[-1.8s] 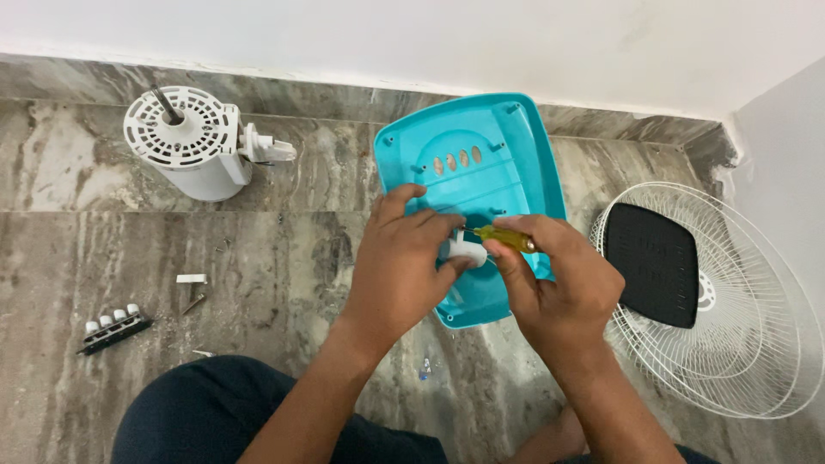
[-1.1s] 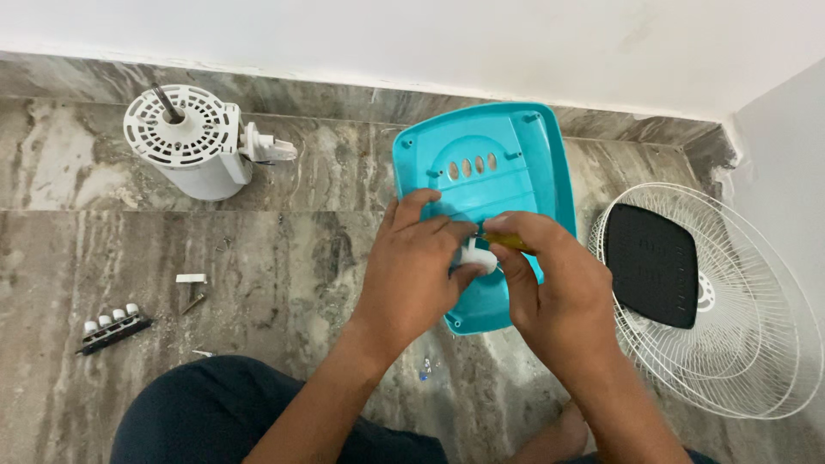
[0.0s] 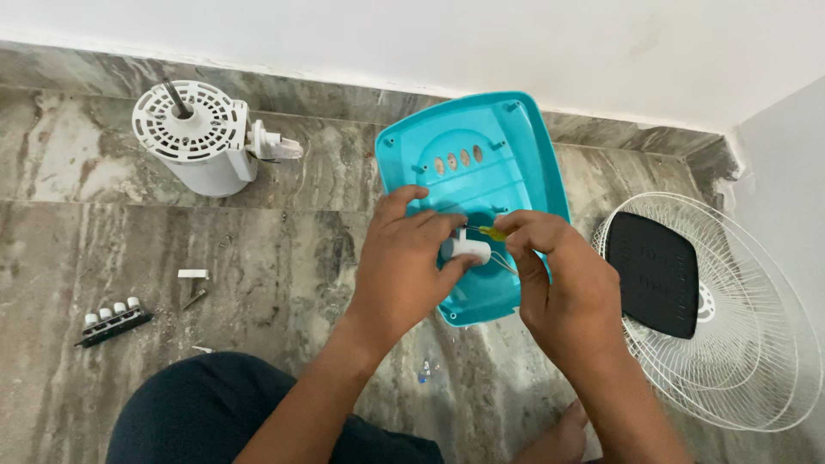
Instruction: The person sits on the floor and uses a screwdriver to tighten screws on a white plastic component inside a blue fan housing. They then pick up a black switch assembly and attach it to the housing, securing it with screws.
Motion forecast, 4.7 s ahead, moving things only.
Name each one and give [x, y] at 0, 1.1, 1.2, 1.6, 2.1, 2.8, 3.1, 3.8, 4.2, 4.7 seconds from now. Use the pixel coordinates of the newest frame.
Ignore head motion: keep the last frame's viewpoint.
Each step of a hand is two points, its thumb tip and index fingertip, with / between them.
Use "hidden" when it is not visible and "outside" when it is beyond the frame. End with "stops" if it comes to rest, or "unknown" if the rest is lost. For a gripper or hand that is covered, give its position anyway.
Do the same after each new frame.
blue plastic fan base housing: [474, 204] [474, 201] [474, 201] [476, 205] [477, 190] [481, 225] [474, 232] [473, 235] [472, 236] [483, 244]
yellow-handled screwdriver: [496, 233] [507, 239] [507, 240] [518, 233] [515, 224] [538, 232] [537, 238] [532, 237] [517, 231] [512, 240]
white cylindrical capacitor with wires: [469, 250] [469, 249] [468, 249] [471, 252] [477, 239] [470, 267] [474, 275] [474, 279] [472, 277] [477, 288]
left hand: [476, 261]/[461, 221] [470, 263]/[461, 223] [471, 262]/[461, 222] [472, 261]/[460, 226] [455, 254]/[458, 198] [438, 249]/[451, 201] [471, 274]/[466, 241] [470, 281]/[460, 256] [469, 278]/[463, 248] [474, 288]/[476, 258]
right hand: [511, 239]/[518, 237] [493, 246]/[516, 229] [493, 247]/[518, 232] [512, 240]/[530, 214] [523, 234]/[534, 225] [524, 239]/[566, 192] [518, 246]/[572, 203] [514, 245]/[558, 207] [534, 247]/[542, 193] [515, 241]/[530, 207]

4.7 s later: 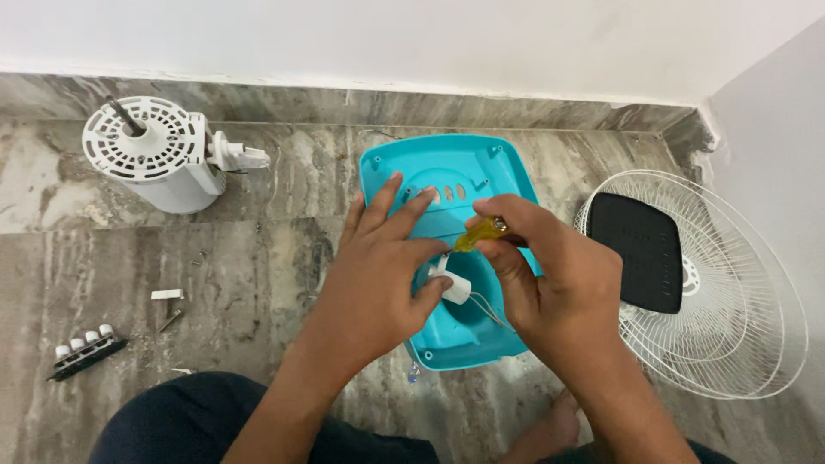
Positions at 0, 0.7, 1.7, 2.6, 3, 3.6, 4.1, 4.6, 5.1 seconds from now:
blue plastic fan base housing: [454, 240] [465, 246] [453, 242] [451, 241] [455, 243] [453, 243] [455, 245] [462, 249] [466, 252]
yellow-handled screwdriver: [478, 235] [493, 238] [487, 234] [477, 232] [480, 236] [489, 244] [496, 236] [505, 239] [496, 246]
white cylindrical capacitor with wires: [451, 286] [461, 291] [448, 287] [451, 285] [454, 288] [452, 287] [454, 289] [462, 295] [468, 297]
left hand: [448, 286]/[448, 255] [458, 294]/[459, 258] [444, 289]/[444, 257] [447, 289]/[442, 257] [450, 290]/[449, 256] [449, 291]/[444, 259] [448, 294]/[447, 261] [458, 298]/[454, 264] [465, 300]/[459, 264]
right hand: [482, 236]/[492, 200] [489, 239]/[502, 207] [469, 237]/[497, 204] [490, 248]/[490, 199] [485, 239]/[485, 198] [478, 249]/[504, 223] [501, 233]/[500, 206] [486, 246]/[509, 219] [488, 269]/[489, 235]

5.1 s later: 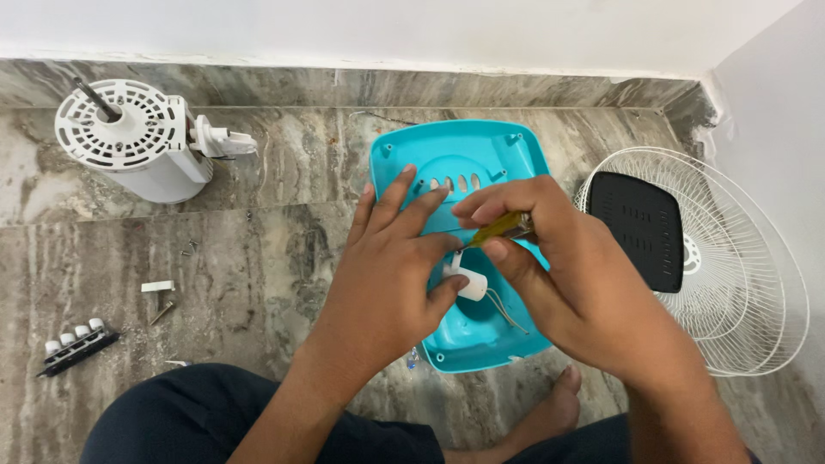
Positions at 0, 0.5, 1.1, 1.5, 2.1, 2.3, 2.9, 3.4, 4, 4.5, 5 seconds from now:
yellow-handled screwdriver: [498, 228] [512, 212] [510, 228] [512, 216] [513, 223] [510, 232] [509, 223] [510, 224] [506, 229] [504, 227] [517, 222]
right hand: [489, 252]/[490, 216] [486, 221]/[521, 189] [490, 241]/[503, 219] [475, 227]/[521, 199] [508, 238]/[517, 198] [503, 241]/[513, 218] [481, 229]/[504, 207] [475, 228]/[507, 202] [503, 247]/[488, 209] [484, 240]/[496, 213] [475, 237]/[515, 202]

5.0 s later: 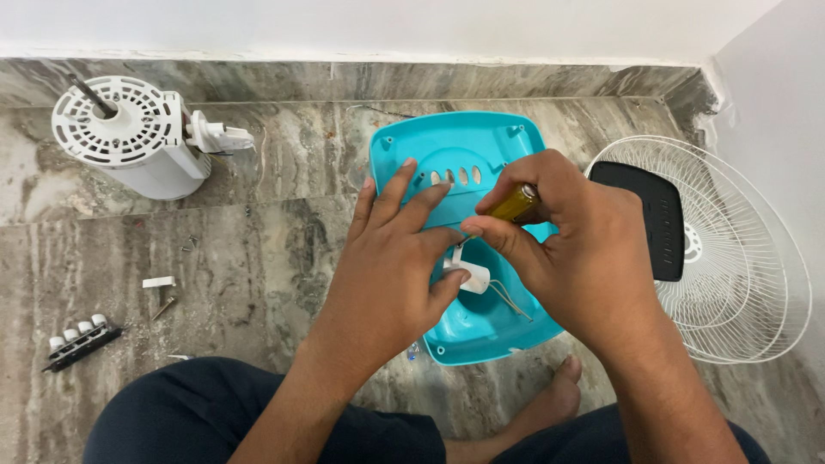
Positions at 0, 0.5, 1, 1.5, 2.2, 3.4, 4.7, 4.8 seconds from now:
blue plastic fan base housing: [465, 226] [464, 224] [451, 219] [458, 222] stops
white cylindrical capacitor with wires: [469, 276] [471, 273] [454, 267] [454, 273] [462, 260] [460, 261] [473, 263] [471, 261]
left hand: [465, 279]/[459, 241] [467, 275]/[454, 243] [452, 284]/[440, 239] [450, 287]/[455, 240] [464, 279]/[447, 229] [460, 275]/[449, 226] [470, 280]/[460, 230] [468, 277]/[458, 227]
right hand: [465, 225]/[504, 189] [464, 220]/[503, 190] [461, 233]/[491, 204] [486, 241]/[497, 222] [477, 215]/[509, 189] [470, 219]/[496, 196] [471, 205]/[517, 193] [469, 205]/[516, 192]

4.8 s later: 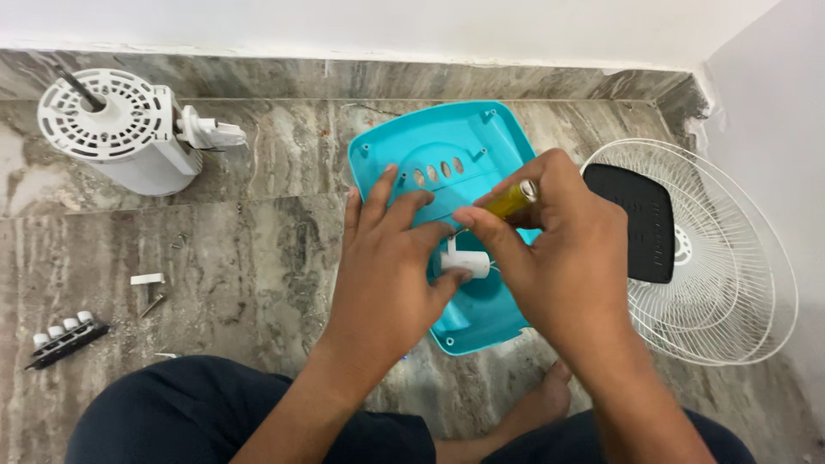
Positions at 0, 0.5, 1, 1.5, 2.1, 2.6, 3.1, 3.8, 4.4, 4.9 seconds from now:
yellow-handled screwdriver: [501, 204] [543, 224] [510, 237] [482, 233] [539, 236] [537, 232] [502, 225] [539, 230] [537, 225] [509, 247]
white cylindrical capacitor with wires: [467, 263] [453, 259] [449, 258] [446, 263] stops
left hand: [463, 280]/[453, 229] [454, 276]/[436, 232] [450, 275]/[439, 228] [444, 279]/[439, 231] [444, 279]/[437, 232] [444, 279]/[437, 232] [446, 286]/[443, 237] [449, 285]/[442, 238] stops
right hand: [464, 207]/[510, 194] [517, 206]/[525, 204] [489, 243]/[491, 229] [474, 256]/[463, 258] [538, 212]/[515, 230] [530, 222]/[521, 230] [492, 222]/[498, 226] [540, 228]/[533, 218] [539, 234]/[538, 221] [494, 255]/[492, 236]

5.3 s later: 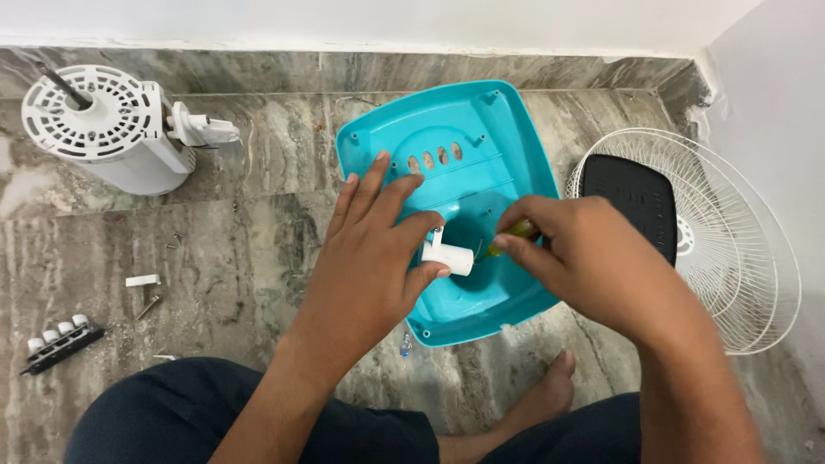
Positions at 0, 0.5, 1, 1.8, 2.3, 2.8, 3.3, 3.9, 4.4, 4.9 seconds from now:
blue plastic fan base housing: [454, 210] [454, 209] [452, 210] [452, 210] [451, 210] [452, 209] [453, 211] [447, 187] [429, 189] [381, 192]
yellow-handled screwdriver: [508, 238] [512, 233] [516, 226] [509, 229] [499, 238] [513, 233] [512, 243] [504, 216] [482, 219] [459, 227]
white cylindrical capacitor with wires: [449, 258] [449, 258] [445, 259] [447, 259] [446, 258] [447, 258] [447, 260] [445, 239] [433, 231] [406, 219]
left hand: [449, 272]/[439, 224] [449, 274]/[438, 228] [444, 273]/[435, 230] [446, 275]/[437, 229] [446, 275]/[437, 226] [444, 275]/[437, 228] [446, 274]/[437, 228] [444, 256]/[433, 213] [426, 246]/[422, 220] [406, 243]/[410, 231]
right hand: [499, 243]/[500, 228] [500, 235]/[502, 220] [505, 232]/[506, 214] [495, 235]/[504, 220] [488, 243]/[491, 228] [507, 245]/[508, 233] [497, 251]/[499, 233] [502, 222]/[500, 210] [476, 233]/[477, 218] [458, 234]/[461, 221]

